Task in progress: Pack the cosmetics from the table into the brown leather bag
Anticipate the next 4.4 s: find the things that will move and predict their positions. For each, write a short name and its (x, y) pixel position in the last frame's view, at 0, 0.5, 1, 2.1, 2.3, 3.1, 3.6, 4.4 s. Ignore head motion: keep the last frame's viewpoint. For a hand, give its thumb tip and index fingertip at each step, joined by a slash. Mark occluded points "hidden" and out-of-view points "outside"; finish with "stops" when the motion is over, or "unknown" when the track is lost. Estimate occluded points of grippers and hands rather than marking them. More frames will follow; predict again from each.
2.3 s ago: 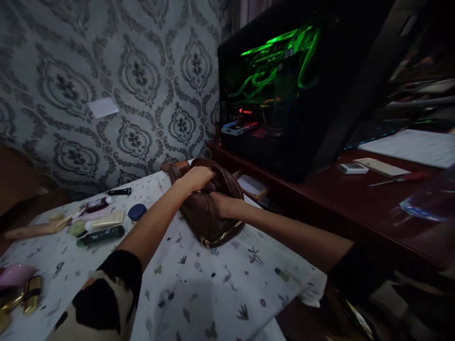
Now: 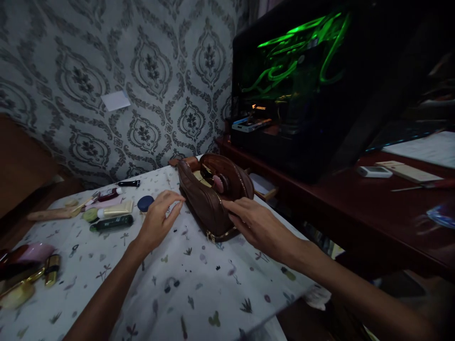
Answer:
pink rounded cosmetic case: (37, 253) (37, 253) (37, 253) (45, 252) (47, 251) (96, 244) stops
left hand: (181, 203)/(186, 203) (164, 253)/(170, 254) (147, 244)/(152, 244) (48, 249)/(38, 244) (22, 251)/(32, 245) (87, 234)/(87, 227) (49, 241)/(44, 238) (50, 253)/(47, 257)
right hand: (230, 214)/(221, 215) (230, 217)/(220, 212) (203, 234)/(190, 231) (141, 249)/(138, 253) (142, 249)/(138, 254) stops

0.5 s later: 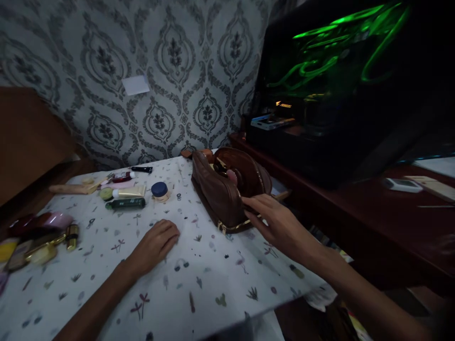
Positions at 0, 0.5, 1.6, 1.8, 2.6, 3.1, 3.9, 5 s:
pink rounded cosmetic case: (59, 221) (59, 221) (67, 220) (68, 220) (113, 219) stops
gold and black lipstick: (72, 237) (72, 237) (72, 237) (72, 237) (72, 237) (72, 237) (72, 237) (54, 261)
left hand: (177, 236)/(181, 237) (160, 225)/(164, 227) (69, 219)/(60, 212) (48, 216)/(56, 213) (104, 210)/(104, 204) (69, 212)/(64, 209) (70, 223)/(67, 226) (62, 235)/(57, 233)
right hand: (247, 209)/(236, 203) (221, 221)/(209, 217) (154, 229)/(151, 232) (155, 230)/(150, 233) stops

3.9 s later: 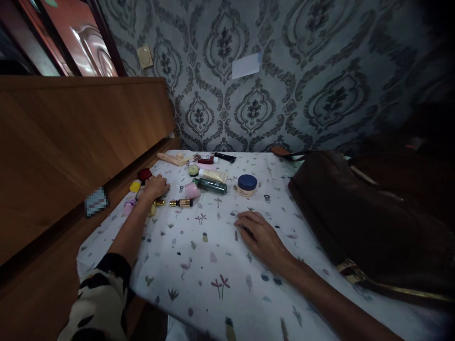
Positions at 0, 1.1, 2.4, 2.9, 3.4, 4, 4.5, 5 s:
red jar with rose-gold lid: (144, 174) (144, 174) (171, 176) (179, 185) (179, 194) (182, 207) (202, 205) (211, 228)
gold and black lipstick: (181, 203) (161, 208) stops
left hand: (169, 184)/(165, 185) (166, 191)/(162, 188) (173, 166)/(171, 169) (179, 175)/(179, 179) (178, 185)/(179, 184) (184, 188)/(186, 194) (222, 216)/(219, 216) (213, 212)/(214, 207)

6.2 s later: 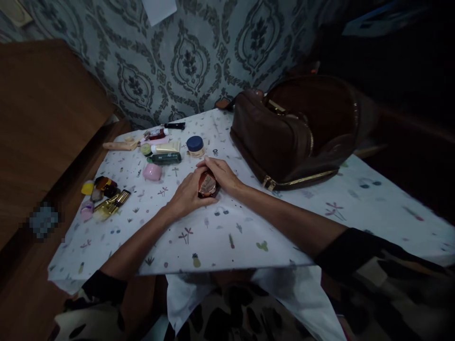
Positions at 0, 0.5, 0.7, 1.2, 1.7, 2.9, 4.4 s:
red jar with rose-gold lid: (208, 185) (211, 175) (210, 175) (215, 196) (212, 199) (224, 178) (223, 172)
left hand: (217, 200)/(211, 169) (205, 152)/(210, 167) (202, 152)/(206, 166) (210, 157)/(210, 171) (215, 160)/(214, 173) (234, 181)/(227, 159) (232, 179)/(221, 155)
right hand: (201, 156)/(197, 169) (210, 150)/(204, 160) (209, 150)/(205, 160) (209, 152)/(208, 163) (207, 216)/(199, 187) (230, 155)/(224, 164) (232, 152)/(220, 163)

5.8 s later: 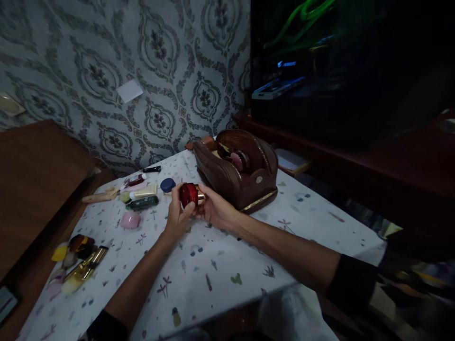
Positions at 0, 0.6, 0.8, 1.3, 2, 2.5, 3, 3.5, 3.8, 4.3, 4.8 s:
red jar with rose-gold lid: (191, 196) (194, 188) (196, 187) (194, 199) (218, 150) (230, 160) (233, 166) hidden hidden hidden (229, 165)
brown leather bag: (236, 170) (236, 170) (236, 170) (236, 170) (236, 180) stops
left hand: (192, 200)/(186, 185) (166, 162)/(191, 168) (201, 160)/(201, 152) (206, 173)/(217, 161) (214, 172)/(219, 171) (213, 170)/(221, 171) (213, 171)/(220, 171) (213, 172)/(220, 171) (214, 172)/(220, 171) (214, 173)/(220, 170) (212, 170)/(219, 173)
right hand: (196, 184)/(191, 194) (202, 177)/(196, 188) (205, 173)/(197, 187) (200, 178)/(191, 194) (218, 137)/(219, 148) (228, 160)/(233, 157) (237, 175)/(235, 173) (232, 177)/(232, 173) (234, 177)/(234, 174) (234, 177)/(233, 173) (226, 173)/(229, 166)

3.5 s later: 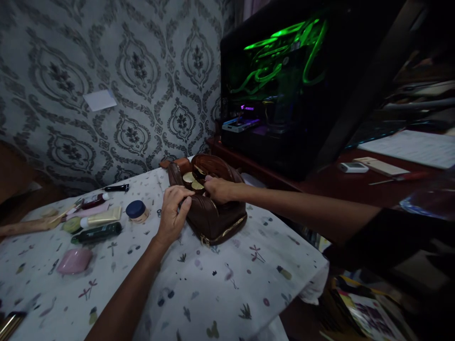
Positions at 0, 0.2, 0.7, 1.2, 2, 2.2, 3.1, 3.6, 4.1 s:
right hand: (207, 201)/(207, 196) (208, 201)/(208, 198) (209, 202)/(207, 196) (201, 197)/(204, 189) (204, 198)/(207, 188) (205, 201)/(204, 190) (207, 212)/(205, 201) (206, 205)/(206, 193) (213, 210)/(215, 208)

